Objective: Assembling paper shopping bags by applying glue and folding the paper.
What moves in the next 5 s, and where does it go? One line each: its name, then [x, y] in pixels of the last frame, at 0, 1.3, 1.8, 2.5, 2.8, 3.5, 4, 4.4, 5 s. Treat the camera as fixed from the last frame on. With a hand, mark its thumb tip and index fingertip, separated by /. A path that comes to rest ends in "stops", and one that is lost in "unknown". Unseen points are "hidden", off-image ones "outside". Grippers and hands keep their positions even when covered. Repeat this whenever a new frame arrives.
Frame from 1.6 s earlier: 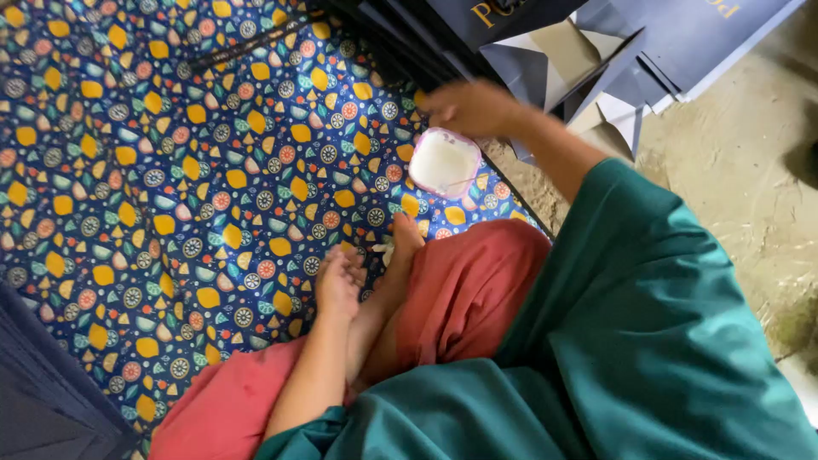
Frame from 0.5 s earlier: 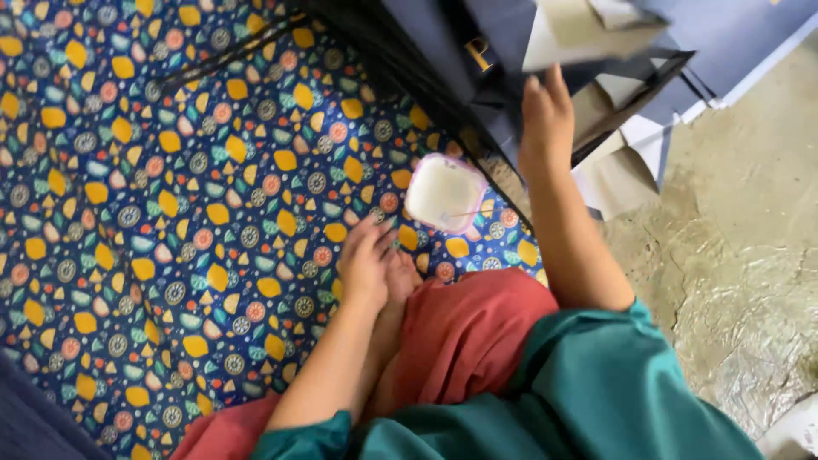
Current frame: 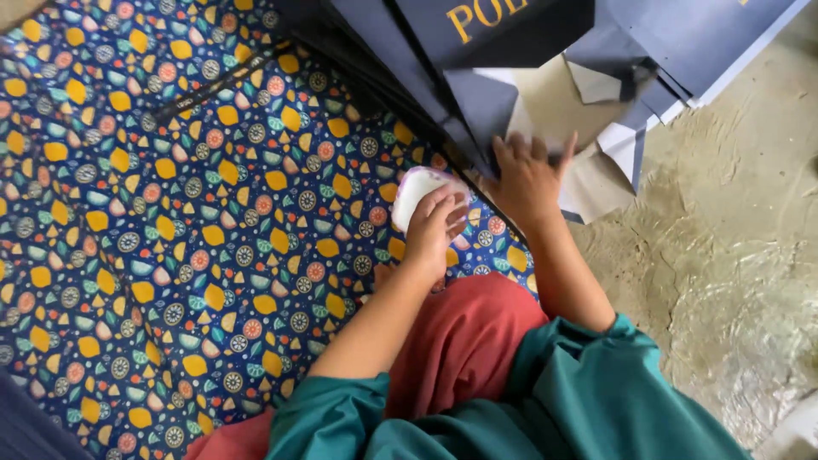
navy POLO paper bag: [524, 70] [286, 259] [258, 297] [288, 273] [296, 279] [282, 289] [301, 284] [298, 275] [297, 268]
left hand: [451, 197]/[449, 187] [289, 289]/[274, 265] [250, 329]/[236, 334] [323, 316]/[274, 289] [319, 312]/[260, 284] [203, 348]/[182, 324] [283, 303]/[281, 293] [301, 323]/[312, 287] [303, 307]/[257, 282]
right hand: [483, 181]/[495, 138] [290, 242]/[273, 237] [347, 297]/[326, 273] [326, 287]/[326, 263] [336, 309]/[318, 264] [346, 266]/[311, 252] [364, 253]/[333, 248] [364, 258]/[346, 248] [351, 253]/[361, 234]

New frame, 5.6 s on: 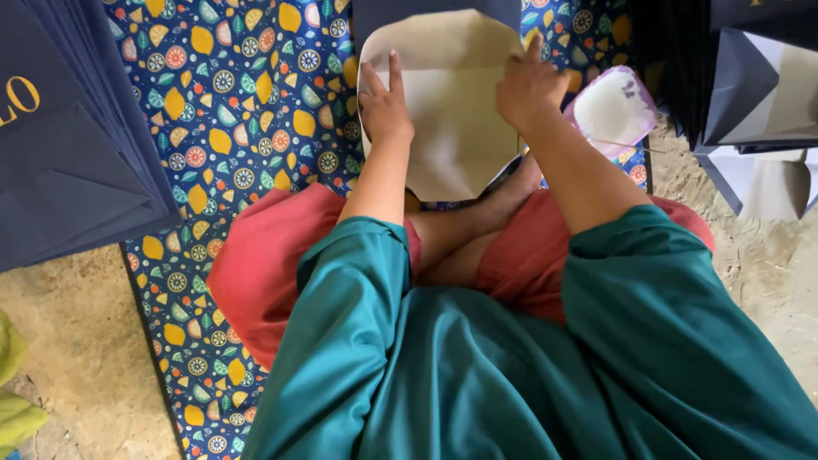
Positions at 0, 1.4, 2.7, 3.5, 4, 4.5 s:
navy POLO paper bag: [442, 89] [441, 98] [437, 116] [438, 133] [430, 134] [435, 127]
thin glue applicator stick: [621, 144] [621, 144] [642, 93] [414, 110] [418, 145] [416, 129]
left hand: [390, 125]/[390, 52] [445, 140]/[448, 136] [377, 116]/[366, 93] [382, 122]/[371, 100] [383, 132]/[374, 111] [455, 188]/[450, 163]
right hand: [510, 85]/[516, 61] [660, 112]/[685, 108] [654, 101]/[679, 79] [433, 108]/[438, 108] [435, 141]/[439, 142] [439, 126]/[437, 125]

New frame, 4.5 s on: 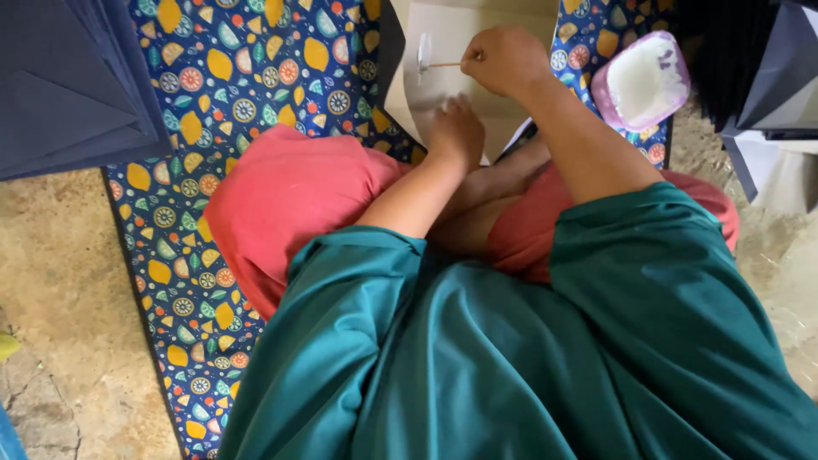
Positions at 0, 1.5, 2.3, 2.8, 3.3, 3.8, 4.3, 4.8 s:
navy POLO paper bag: [463, 66] [466, 58] [465, 56] [463, 53] [459, 50] [466, 61] [464, 61] [468, 54]
thin glue applicator stick: [444, 64] [497, 45] [486, 73] [491, 40] [442, 45] [509, 58] hidden hidden
left hand: [475, 138]/[472, 111] [489, 146]/[479, 110] [486, 146]/[475, 115] [482, 143]/[477, 115] [480, 135]/[474, 117] [482, 139]/[477, 117] [485, 144]/[477, 115] [485, 146]/[476, 111]
right hand: [469, 63]/[466, 64] [516, 40]/[526, 42] [512, 85]/[508, 81] [505, 62]/[503, 56] [469, 50]/[474, 57] [539, 54]/[543, 52] [533, 69]/[530, 71] [557, 54]/[549, 48]

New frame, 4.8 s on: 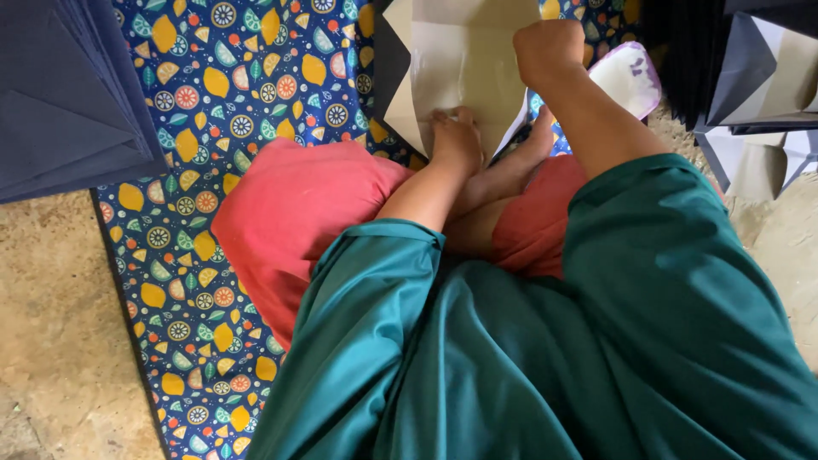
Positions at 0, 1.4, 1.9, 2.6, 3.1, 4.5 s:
navy POLO paper bag: [458, 66] [453, 67] [466, 79] [460, 89] stops
thin glue applicator stick: hidden [630, 36] [621, 64] [610, 93] stops
left hand: [478, 152]/[467, 120] [476, 146]/[465, 126] [395, 40]/[394, 17] [395, 35]/[390, 57] stops
right hand: [541, 63]/[533, 59] [654, 38]/[665, 38] [560, 90]/[559, 66] [527, 101]/[536, 55] [463, 127]/[452, 125] [465, 135]/[446, 118]

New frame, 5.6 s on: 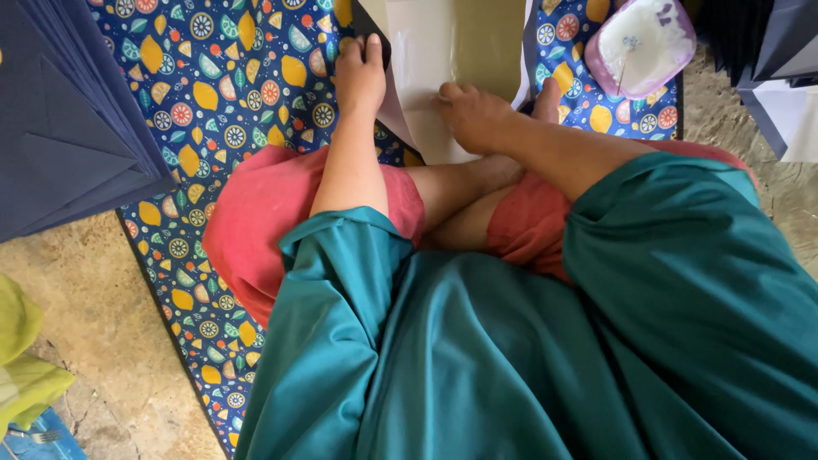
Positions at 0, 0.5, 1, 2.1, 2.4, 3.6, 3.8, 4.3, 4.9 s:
navy POLO paper bag: [450, 64] [447, 59] [436, 46] [439, 30] [440, 41] [433, 41] [440, 42] [434, 43] [434, 43]
thin glue applicator stick: [624, 66] [624, 66] [624, 66] [624, 66] [624, 66] [624, 66] [624, 66] [610, 60] [630, 15]
left hand: [371, 37]/[366, 42] [387, 81]/[386, 38] [402, 93]/[387, 36] [402, 69]/[389, 8] [409, 98]/[391, 17] [424, 103]/[402, 54] [421, 108]/[404, 57] [422, 109]/[404, 49] [423, 110]/[401, 44]
right hand: [458, 117]/[433, 101] [516, 86]/[517, 18] [493, 87]/[471, 38] [501, 43]/outside [512, 65]/[500, 59] [631, 91]/[668, 76] [623, 97]/[628, 50] [598, 81]/[600, 65] outside/[638, 14]

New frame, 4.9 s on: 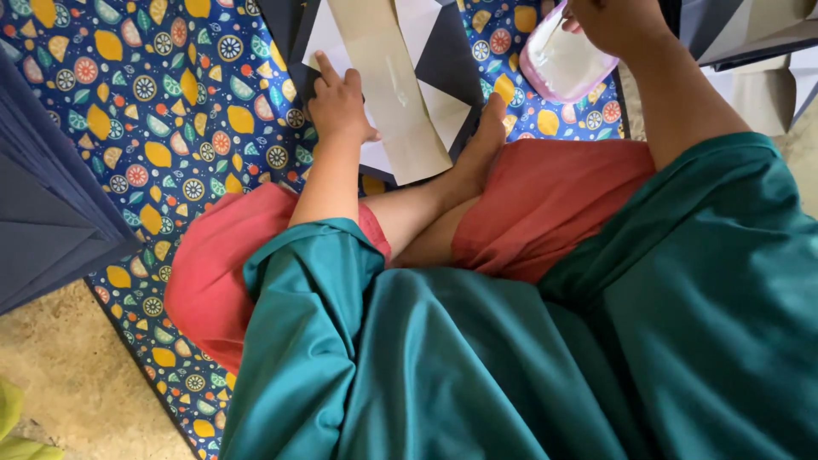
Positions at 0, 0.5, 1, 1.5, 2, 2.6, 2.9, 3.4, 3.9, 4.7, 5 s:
thin glue applicator stick: [557, 28] [589, 11] outside [295, 37] [295, 39] [307, 8] [284, 56] [288, 40] [299, 18] outside outside
left hand: [381, 138]/[349, 79] [379, 137]/[349, 78] [374, 129]/[356, 52] [362, 105]/[357, 60] [366, 107]/[359, 63] [359, 99]/[360, 63] [370, 91]/[344, 58] [364, 92]/[369, 60] [365, 109]/[360, 62] [363, 94]/[363, 59] [367, 93]/[365, 59]
right hand: outside/[568, 24] outside outside [328, 26]/[329, 20] [323, 30]/[328, 28] [331, 4]/outside [305, 42]/[312, 41] [319, 30]/[312, 34] [325, 8]/[325, 10] outside outside

